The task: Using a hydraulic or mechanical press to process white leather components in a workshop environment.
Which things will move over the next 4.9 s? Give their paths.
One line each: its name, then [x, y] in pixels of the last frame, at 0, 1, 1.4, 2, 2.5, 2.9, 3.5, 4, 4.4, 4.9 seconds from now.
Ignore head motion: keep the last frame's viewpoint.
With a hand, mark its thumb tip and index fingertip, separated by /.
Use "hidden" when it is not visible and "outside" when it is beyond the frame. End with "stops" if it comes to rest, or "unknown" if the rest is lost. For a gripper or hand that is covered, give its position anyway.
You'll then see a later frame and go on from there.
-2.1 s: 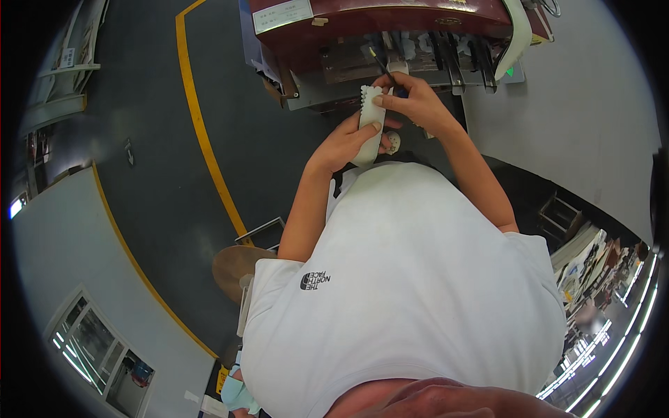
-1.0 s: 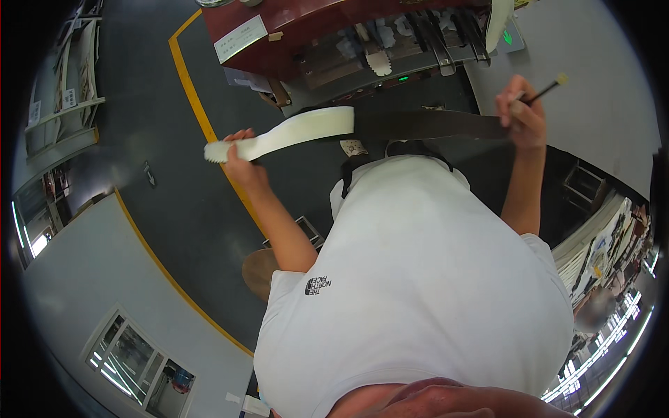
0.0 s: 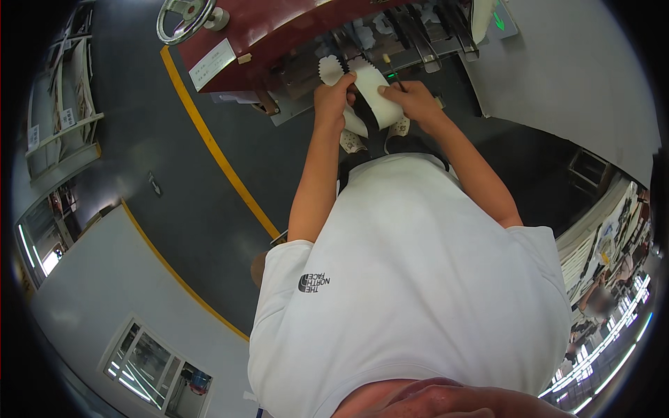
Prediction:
thin black hand tool with yellowish tip: [397, 78] [374, 56] [378, 53] [364, 37] [364, 42] [382, 109] [532, 82] [378, 94] [387, 65] [364, 53]
white leather strip with serrated ends: [378, 99] [369, 83] [369, 75] [375, 79] [372, 81] [362, 67] [362, 67] [362, 67] hidden hidden
white leather strip with serrated ends: [333, 75] [340, 61] [336, 67] [345, 94] [351, 121] [357, 133] [490, 123] [367, 107] [383, 94] [367, 83]
left hand: [354, 74]/[354, 81] [356, 67]/[349, 84] [355, 70]/[350, 79] [369, 89]/[372, 90] [363, 97]/[369, 97] [354, 116]/[360, 109] [414, 152]/[415, 147] [355, 88]/[363, 99] [363, 71]/[361, 83] [357, 71]/[354, 86]
right hand: [381, 90]/[386, 100] [364, 64]/[378, 73] [376, 65]/[383, 62] [376, 50]/[370, 45] [374, 54]/[375, 46] [372, 134]/[376, 125] [503, 108]/[495, 98] [375, 105]/[381, 109] [379, 75]/[385, 88] [361, 65]/[373, 71]

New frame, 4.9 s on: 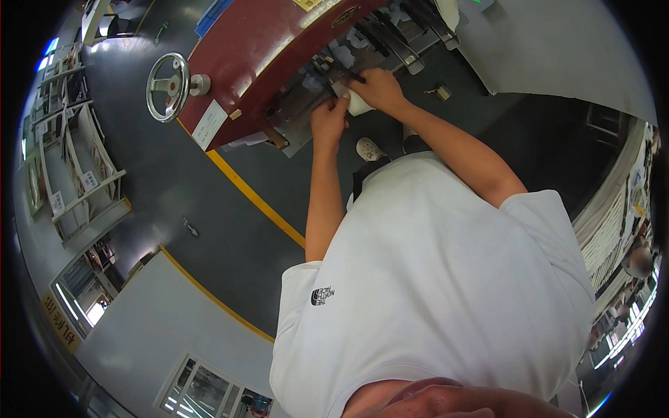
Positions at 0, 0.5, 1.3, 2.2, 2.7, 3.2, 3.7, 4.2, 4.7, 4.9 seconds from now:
thin black hand tool with yellowish tip: [349, 72] [353, 73] [341, 66] [339, 58] [437, 13] outside [495, 103] [376, 74] [439, 91] [392, 88]
bundle of white leather strips: [447, 11] [447, 11] [447, 11] [447, 11] [447, 11] [451, 6] [402, 44] [356, 99] [297, 168] [329, 132]
white leather strip with serrated ends: hidden hidden hidden hidden hidden hidden hidden [356, 95] [417, 123] [378, 117]
left hand: [346, 93]/[348, 107] [345, 86]/[342, 100] [351, 89]/[347, 92] [365, 92]/[369, 91] [381, 130]/[376, 130] [327, 23]/[361, 16] [388, 38]/[412, 25] [383, 129]/[381, 113] [321, 161]/[313, 145] [336, 140]/[329, 127]
right hand: [349, 85]/[363, 87] [352, 85]/[367, 87] [358, 77]/[353, 69] [354, 75]/[357, 72] [428, 35]/[434, 22] [453, 5]/outside [482, 115]/[479, 107] [357, 113]/[358, 94] [425, 126]/[424, 124] [381, 109]/[390, 113]

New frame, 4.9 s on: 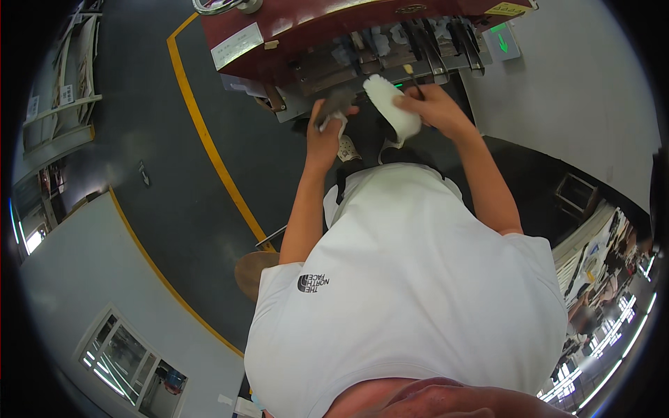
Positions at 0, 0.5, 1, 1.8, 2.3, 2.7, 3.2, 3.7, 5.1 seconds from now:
thin black hand tool with yellowish tip: [417, 88] [396, 65] [386, 65] [393, 67] [377, 49] [377, 48] [377, 48] [376, 49] [424, 84]
bundle of white leather strips: [334, 109] [340, 76] [344, 65] [347, 72] [352, 78] [358, 83] [355, 84] [350, 85] [329, 99]
white leather strip with serrated ends: [394, 109] [381, 93] [379, 94] [379, 80] [379, 81] [385, 84] [384, 82] [379, 83] [374, 83]
left hand: [343, 116]/[341, 103] [360, 80]/[362, 84] [364, 79]/[360, 85] [365, 81]/[365, 84] [366, 88]/[371, 92] [375, 92]/[381, 95] [375, 94]/[379, 93] [365, 91]/[369, 87] [353, 106]/[355, 99]
right hand: [401, 102]/[405, 110] [379, 73]/[385, 82] [372, 73]/[386, 85] [392, 77]/[396, 71] [394, 64]/[385, 54] [388, 60]/[387, 57] [389, 58]/[383, 53] [389, 55]/[386, 45] [414, 101]/[415, 106]

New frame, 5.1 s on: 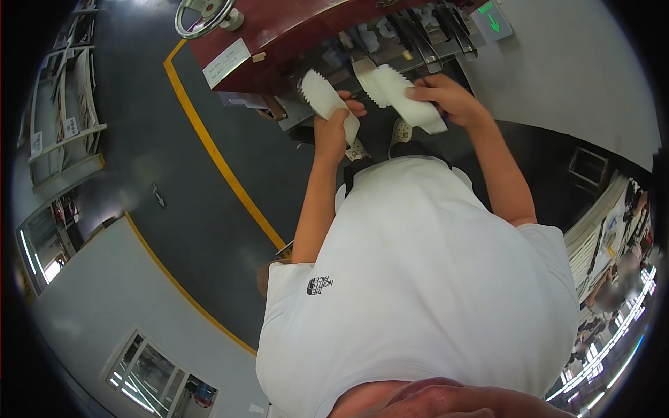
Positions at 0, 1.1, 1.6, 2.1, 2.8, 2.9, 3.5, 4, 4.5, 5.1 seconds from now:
thin black hand tool with yellowish tip: [418, 74] [378, 73] [377, 58] [364, 46] [361, 44] [362, 39] [363, 39] [359, 70] [356, 97] [549, 105]
bundle of white leather strips: [326, 101] [341, 77] [340, 72] [357, 83] [357, 76] [353, 71] [349, 79] [354, 124] [348, 128] [307, 133]
white leather strip with serrated ends: [411, 101] [380, 92] [370, 83] [365, 85] [364, 79] [365, 76] [369, 85] [358, 79] stops
white leather strip with serrated ends: hidden hidden hidden hidden hidden hidden hidden hidden [349, 126] [475, 135]
left hand: [351, 105]/[352, 98] [360, 81]/[358, 88] [356, 75]/[355, 81] [374, 87]/[372, 90] [375, 83]/[373, 83] [373, 80]/[370, 80] [365, 80]/[364, 76] [366, 126]/[371, 124] [313, 111]/[365, 112] [265, 129]/[263, 117]
right hand: [410, 92]/[412, 97] [367, 76]/[378, 84] [375, 64]/[382, 65] [373, 49]/[369, 48] [375, 54]/[373, 49] [374, 53]/[372, 47] [373, 48]/[373, 40] [351, 96]/[353, 81] [354, 116]/[356, 110] [538, 119]/[532, 126]

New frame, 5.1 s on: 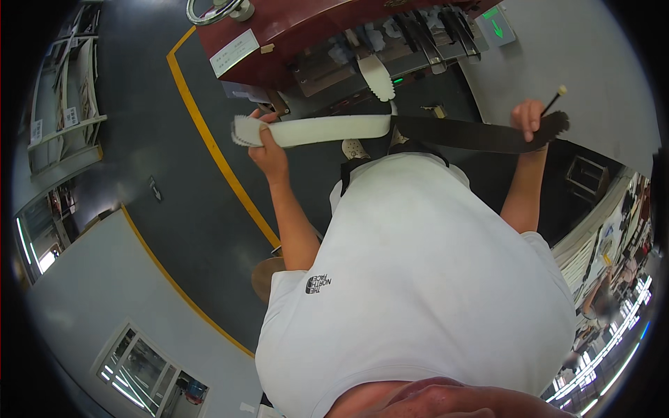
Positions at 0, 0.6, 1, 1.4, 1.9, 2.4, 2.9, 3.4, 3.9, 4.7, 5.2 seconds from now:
thin black hand tool with yellowish tip: [548, 107] [581, 119] [400, 67] [385, 60] [376, 59] [379, 68] [377, 57] [364, 46] [365, 47] [375, 51] [357, 85]
bundle of white leather strips: [308, 131] [271, 161] [337, 85] [346, 75] [349, 75] [346, 73] [351, 64] [357, 81] [354, 78] [347, 97] [348, 114]
white leather strip with serrated ends: [476, 136] [514, 130] [401, 93] [389, 90] [379, 85] [380, 90] [378, 87] [370, 79] [369, 82] [357, 78] [354, 82]
left hand: [267, 126]/[265, 113] [212, 170]/[212, 162] [354, 86]/[355, 87] [363, 75]/[366, 82] [367, 82]/[363, 90] [361, 77]/[357, 91] [357, 70]/[346, 79] [370, 86]/[371, 90] [371, 83]/[371, 85] [353, 92]/[361, 89] [359, 113]/[360, 104]
right hand: [537, 120]/[531, 127] [568, 134]/[563, 129] [398, 79]/[404, 85] [384, 74]/[383, 79] [371, 67]/[383, 72] [370, 75]/[383, 81] [376, 66]/[387, 69] [379, 54]/[377, 52] [377, 54]/[370, 51] [384, 62]/[381, 54] [351, 104]/[349, 96]

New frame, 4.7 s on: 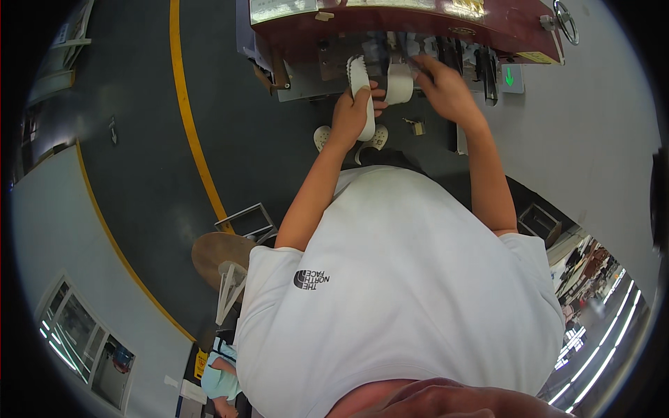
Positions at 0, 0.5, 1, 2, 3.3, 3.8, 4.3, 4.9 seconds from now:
thin black hand tool with yellowish tip: [412, 61] [385, 87] [493, 130] [412, 75] [417, 71] [402, 51] [399, 54] [401, 79]
bundle of white leather strips: [362, 92] [361, 111] [318, 116] [364, 66] [361, 69] [380, 84] [380, 81] [363, 119]
white leather strip with serrated ends: [399, 84] [413, 93] [413, 93] hidden hidden hidden hidden hidden
white leather strip with serrated ends: hidden [369, 107] [442, 175] [412, 109] [404, 85] [404, 94] [403, 92] [406, 90]
left hand: [372, 90]/[377, 89] [375, 115]/[375, 105] [310, 89]/[319, 87] [379, 75]/[376, 84] [379, 77]/[369, 82] [395, 95]/[390, 97] [397, 93]/[393, 94] [371, 115]/[376, 112]
right hand: [417, 75]/[415, 65] [373, 103]/[373, 94] [475, 154]/[469, 152] [402, 89]/[397, 98] [414, 76]/[420, 65] [414, 58]/[406, 52] [411, 65]/[410, 65] [401, 94]/[401, 84]

